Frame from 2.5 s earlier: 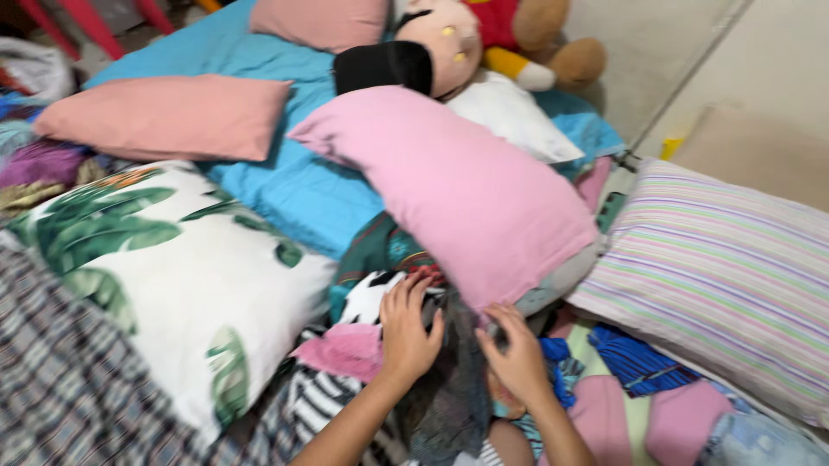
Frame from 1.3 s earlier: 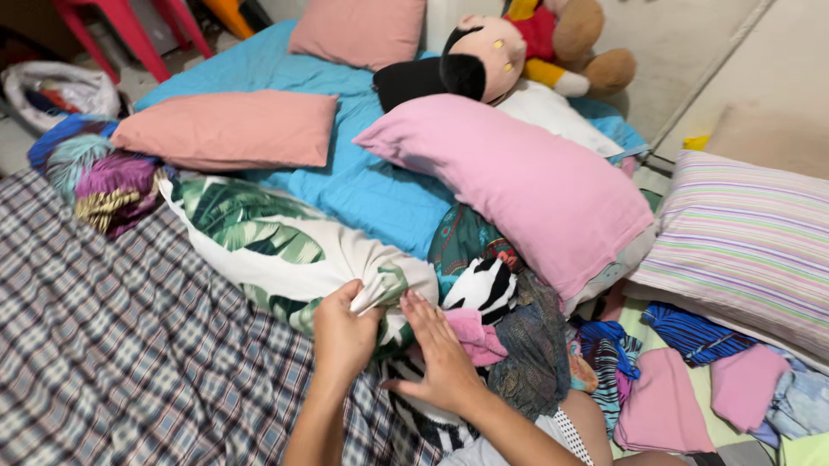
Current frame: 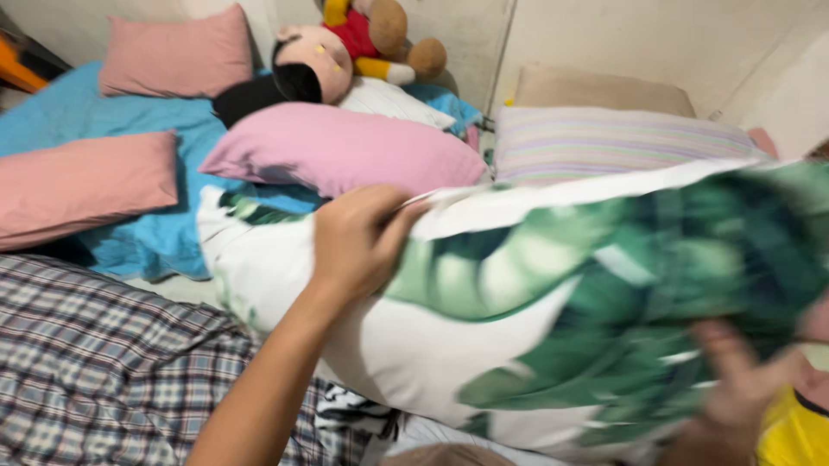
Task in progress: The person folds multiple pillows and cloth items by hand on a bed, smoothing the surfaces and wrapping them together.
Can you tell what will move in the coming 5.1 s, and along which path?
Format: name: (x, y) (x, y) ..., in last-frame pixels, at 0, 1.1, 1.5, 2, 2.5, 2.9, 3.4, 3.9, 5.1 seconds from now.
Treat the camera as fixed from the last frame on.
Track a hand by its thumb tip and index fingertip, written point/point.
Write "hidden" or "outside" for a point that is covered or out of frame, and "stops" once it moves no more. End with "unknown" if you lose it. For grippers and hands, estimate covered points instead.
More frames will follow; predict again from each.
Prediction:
pillow in white leaf-print pillowcase: (531, 304) (531, 338) (536, 328) (525, 323) (532, 326) (555, 337) (560, 347) (542, 352) (565, 332)
left hand: (420, 209)/(410, 209) (438, 264)/(400, 265) (482, 308)/(477, 318) (408, 308)/(373, 293) (408, 272)/(391, 268) (440, 237)/(437, 234) (417, 247)/(416, 250) (394, 313)/(381, 322) (417, 312)/(434, 309)
right hand: (683, 335)/(745, 306) (573, 343)/(613, 313) (487, 298)/(489, 267) (423, 235)/(431, 225) (430, 228)/(442, 221) (440, 243)/(453, 243) (452, 270)/(473, 275) (463, 255)/(477, 256) (460, 360)/(467, 289)

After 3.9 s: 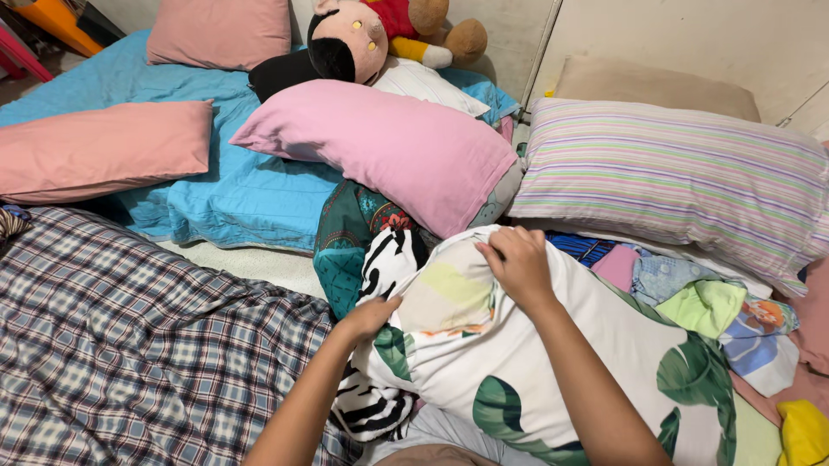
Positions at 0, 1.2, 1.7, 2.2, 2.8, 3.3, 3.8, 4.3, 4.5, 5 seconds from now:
pillow in white leaf-print pillowcase: (544, 356) (570, 342) (574, 342) (556, 346) (566, 352) (748, 458) outside outside outside outside
left hand: (400, 297)/(387, 305) (421, 299)/(440, 298) (432, 320)/(451, 306) (411, 318)/(417, 324) (454, 251)/(474, 265) (747, 340)/(735, 353) outside outside outside outside
right hand: (474, 246)/(489, 250) (457, 353)/(473, 282) (481, 355)/(489, 351) (477, 372)/(503, 375) (474, 400)/(501, 365) (801, 399)/outside outside outside outside outside

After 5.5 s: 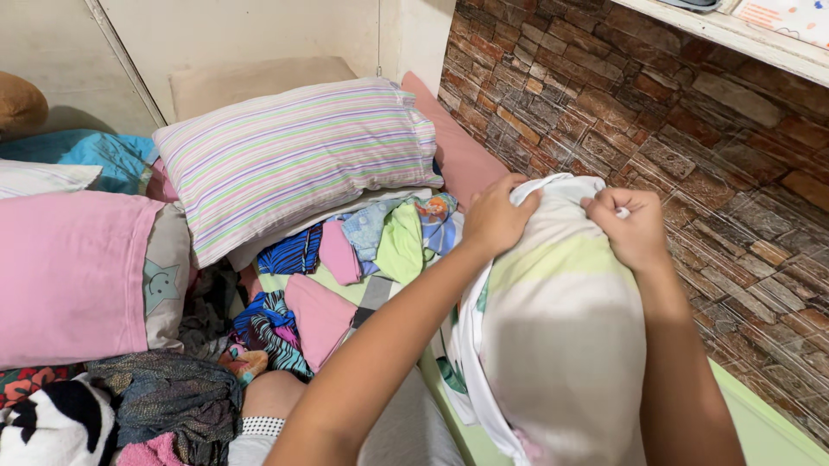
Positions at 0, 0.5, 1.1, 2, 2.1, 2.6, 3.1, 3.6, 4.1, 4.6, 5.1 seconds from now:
pillow in white leaf-print pillowcase: (551, 317) (545, 339) (542, 310) (521, 273) (516, 273) (519, 278) (486, 276) (479, 284) (491, 273) (472, 311) (439, 338)
left hand: (542, 196)/(525, 182) (525, 213)/(512, 212) (519, 247)/(511, 211) (532, 388)/(517, 369) (533, 390)/(519, 358) (516, 362)/(522, 342) (428, 297)/(420, 278) (490, 361)/(473, 331) (523, 345)/(520, 289) (503, 266)/(462, 199) (501, 278)/(459, 208)
right hand: (587, 203)/(612, 226) (573, 267)/(603, 283) (568, 184)/(583, 205) (553, 161)/(560, 176) (552, 161)/(559, 176) (562, 160)/(566, 174) (515, 174)/(535, 166) (483, 174)/(510, 174) (506, 183)/(528, 188) (521, 210)/(506, 205) (500, 227)/(505, 216)

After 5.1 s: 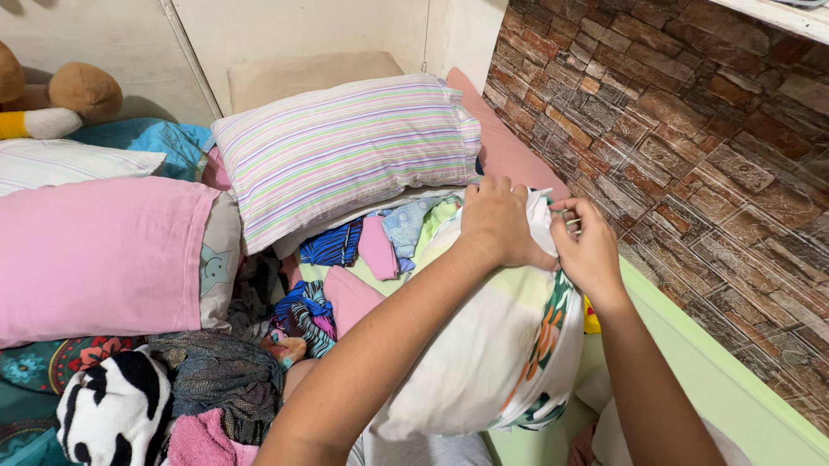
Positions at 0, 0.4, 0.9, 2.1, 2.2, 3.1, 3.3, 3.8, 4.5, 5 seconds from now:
pillow in white leaf-print pillowcase: (486, 324) (489, 326) (455, 335) (408, 327) (410, 327) (411, 326) (411, 323) (408, 320) (416, 331) (415, 327)
left hand: (555, 267)/(514, 196) (557, 267)/(527, 215) (450, 256)/(440, 240) (371, 379)/(336, 322) (371, 376)/(340, 326) (383, 454)/(403, 367) (380, 437)/(398, 361) (366, 417)/(375, 342) (349, 266)/(338, 262) (367, 265)/(348, 261)
right hand: (555, 217)/(560, 207) (556, 218)/(547, 231) (512, 233)/(516, 253) (380, 378)/(420, 367) (382, 384)/(420, 377) (419, 396)/(453, 392) (411, 417)/(430, 407) (448, 386)/(464, 387) (400, 241)/(406, 232) (415, 226)/(428, 241)

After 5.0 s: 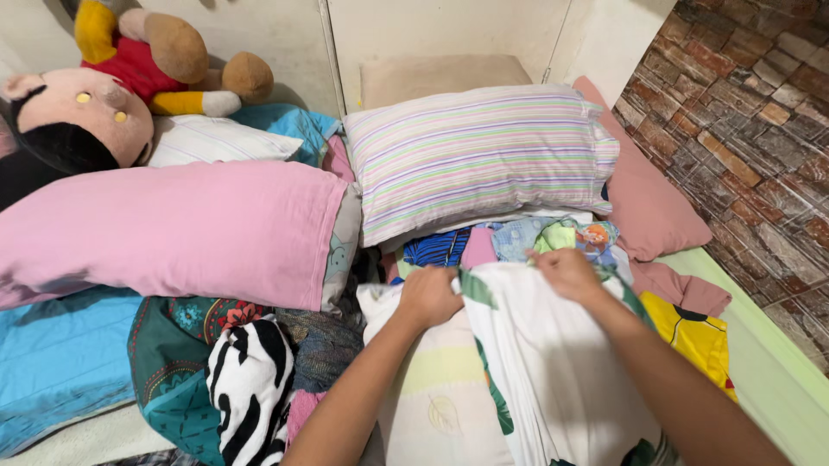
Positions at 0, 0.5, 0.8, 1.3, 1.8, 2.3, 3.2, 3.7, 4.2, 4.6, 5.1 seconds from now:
pillow in white leaf-print pillowcase: (518, 369) (507, 347) (507, 384) (507, 383) (519, 389) (512, 380) (487, 363) (484, 360) (509, 391) stops
left hand: (476, 292)/(454, 282) (379, 453)/(370, 447) (388, 465)/(382, 460) (396, 463)/(390, 458) (411, 347)/(402, 356) (430, 286)/(407, 284) (415, 298)/(399, 291) (421, 325)/(409, 315) (474, 302)/(456, 294) (410, 315)/(398, 318) (414, 308)/(406, 311)
right hand: (530, 255)/(541, 273) (477, 432)/(494, 445) (446, 464)/outside (425, 358)/(443, 365) (435, 354)/(456, 364) (431, 370)/(454, 376) (422, 281)/(439, 282) (474, 281)/(494, 289) (561, 336)/(590, 347) (416, 312)/(429, 308) (422, 308)/(419, 311)

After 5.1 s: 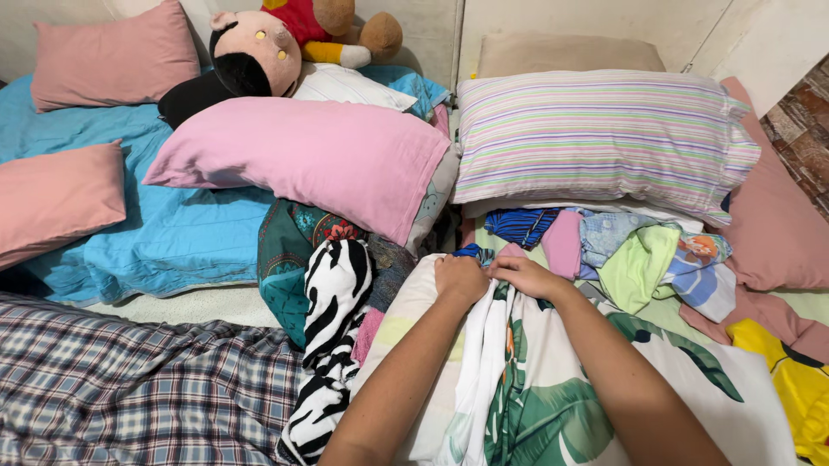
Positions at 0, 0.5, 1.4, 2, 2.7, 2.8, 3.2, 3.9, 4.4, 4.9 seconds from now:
pillow in white leaf-print pillowcase: (557, 375) (560, 380) (550, 365) (554, 359) (557, 359) (557, 367) (554, 373) (555, 378) (550, 383) (549, 386)
left hand: (486, 270)/(477, 272) (463, 255)/(456, 260) (468, 293)/(460, 273) (472, 362)/(486, 349) (473, 345)/(489, 325) (495, 323)/(508, 295) (530, 269)/(519, 266) (516, 262)/(510, 266) (524, 276)/(517, 275) (523, 280)/(517, 279)
right hand: (493, 273)/(489, 276) (531, 272)/(540, 286) (507, 386)/(538, 383) (462, 440)/(476, 419) (520, 414)/(527, 404) (523, 353)/(522, 341) (534, 265)/(530, 268) (581, 268)/(580, 285) (545, 273)/(535, 270) (546, 272)/(535, 275)

